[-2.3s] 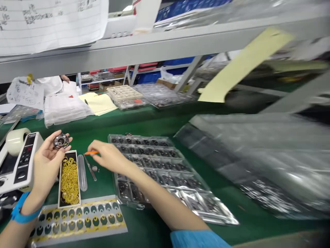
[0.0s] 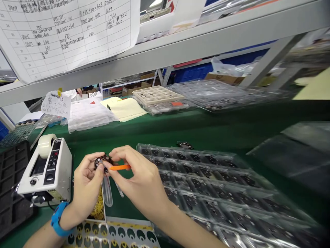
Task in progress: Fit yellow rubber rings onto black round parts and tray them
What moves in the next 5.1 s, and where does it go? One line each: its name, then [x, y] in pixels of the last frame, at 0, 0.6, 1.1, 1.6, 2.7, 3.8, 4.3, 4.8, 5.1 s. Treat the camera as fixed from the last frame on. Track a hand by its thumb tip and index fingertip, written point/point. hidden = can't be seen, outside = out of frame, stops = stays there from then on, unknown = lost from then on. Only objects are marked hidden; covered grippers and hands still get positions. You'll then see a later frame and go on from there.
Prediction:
orange plastic stick: [121, 167] [129, 183] [131, 184] [133, 191] [134, 194] [124, 178] [132, 173] [140, 167] [120, 162]
black round part: [103, 163] [98, 163] [102, 170] [103, 173] [98, 176] [101, 171] [106, 168] [111, 164] [100, 167]
left hand: [107, 161]/[105, 156] [100, 161]/[100, 164] [111, 171]/[104, 163] [104, 174]/[108, 164] [104, 175]/[103, 173] [99, 176]/[108, 168] [34, 208]/[48, 207] [48, 201]/[47, 207] [75, 187]/[70, 203]
right hand: [110, 160]/[112, 164] [111, 170]/[108, 170] [110, 166]/[105, 166] [112, 175]/[106, 172] [111, 172]/[109, 179] [100, 170]/[115, 191] unknown

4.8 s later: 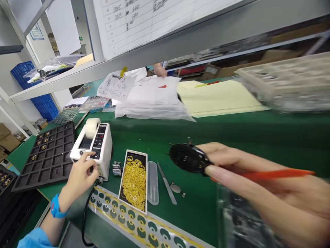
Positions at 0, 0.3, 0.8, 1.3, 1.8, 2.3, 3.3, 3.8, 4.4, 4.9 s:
orange plastic stick: [263, 176] [212, 160] [216, 167] [213, 165] [208, 167] [208, 167] hidden hidden hidden [229, 204]
black round part: [189, 158] [170, 157] [171, 165] [170, 165] [167, 165] [171, 169] [42, 157] hidden hidden hidden
black round part: hidden hidden hidden hidden hidden hidden hidden [31, 155] [143, 146] [146, 145]
left hand: [95, 170]/[95, 174] [138, 166]/[128, 178] [167, 163]/[155, 176] [163, 163]/[154, 176] [161, 162]/[152, 175] [158, 159]/[170, 159] [47, 154]/[47, 154] [38, 144]/[36, 147] [136, 145]/[139, 132] [142, 144]/[144, 132]
right hand: [199, 165]/[197, 172] [184, 154]/[182, 167] [190, 164]/[189, 176] [186, 163]/[186, 176] [181, 163]/[186, 178] [185, 164]/[184, 176] unknown

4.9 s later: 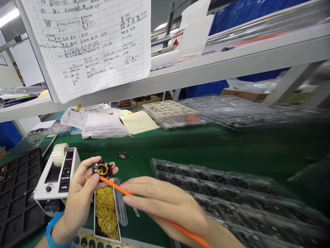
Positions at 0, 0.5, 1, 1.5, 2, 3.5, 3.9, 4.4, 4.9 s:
orange plastic stick: [152, 210] [161, 202] [158, 205] [160, 216] [137, 195] [205, 174] [164, 168] [146, 174] [158, 171]
black round part: [103, 170] [111, 172] [108, 171] [108, 181] [117, 182] [104, 164] [124, 177] [117, 171] [124, 177]
small grey disc component: hidden hidden hidden hidden hidden hidden [154, 171] [125, 177] [131, 178]
left hand: [99, 170]/[100, 158] [109, 174]/[107, 159] [113, 171]/[109, 162] [115, 177]/[113, 177] [120, 190]/[122, 170] [112, 168]/[102, 154] [134, 183]/[131, 178] [128, 181]/[130, 183] [127, 183]/[127, 168]
right hand: [139, 202]/[122, 202] [134, 185]/[125, 183] [137, 188]/[123, 186] [144, 188]/[131, 190] [127, 178]/[123, 181] [203, 175]/[204, 169] [158, 166]/[152, 172] [127, 174]/[128, 183] [135, 176]/[142, 186]

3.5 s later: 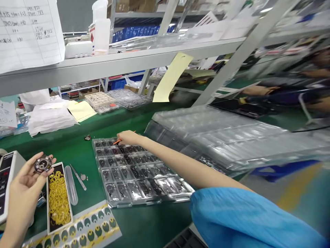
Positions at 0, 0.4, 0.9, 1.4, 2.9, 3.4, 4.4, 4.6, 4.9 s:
orange plastic stick: [118, 142] [94, 148] [79, 159] [86, 153] [75, 164] [75, 161] [80, 177] stops
black round part: [43, 164] [65, 168] [57, 166] [62, 169] [60, 172] [63, 170] [60, 174] stops
small grey disc component: hidden [88, 152] [63, 169] [69, 167] [62, 172] hidden hidden hidden hidden
left hand: [50, 165]/[42, 153] [72, 171]/[72, 166] [66, 171]/[68, 172] [64, 174]/[65, 159] [62, 168]/[59, 166] [64, 171]/[65, 167] [64, 173]/[61, 171] [61, 177]/[62, 168] [61, 178]/[63, 169]
right hand: [117, 143]/[117, 139] [90, 147]/[88, 153] [64, 166]/[67, 173] [71, 164]/[78, 170] [64, 168]/[65, 170] [68, 167]/[70, 172] [67, 170]/[62, 170] [67, 175]/[63, 174] [67, 176]/[63, 175]

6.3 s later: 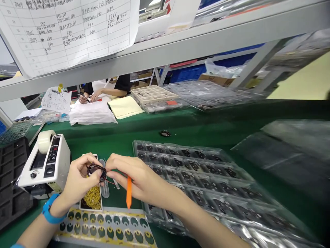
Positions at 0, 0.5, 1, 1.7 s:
orange plastic stick: [129, 187] [128, 187] [129, 179] [132, 171]
black round part: [96, 172] [98, 174] [98, 167] [102, 165]
left hand: [103, 171]/[101, 171] [103, 173]/[103, 173] [106, 168]/[103, 170] [106, 165]/[103, 168]
right hand: [108, 170]/[109, 178] [109, 172]/[112, 179] [107, 168]/[116, 179] [110, 163]/[122, 176]

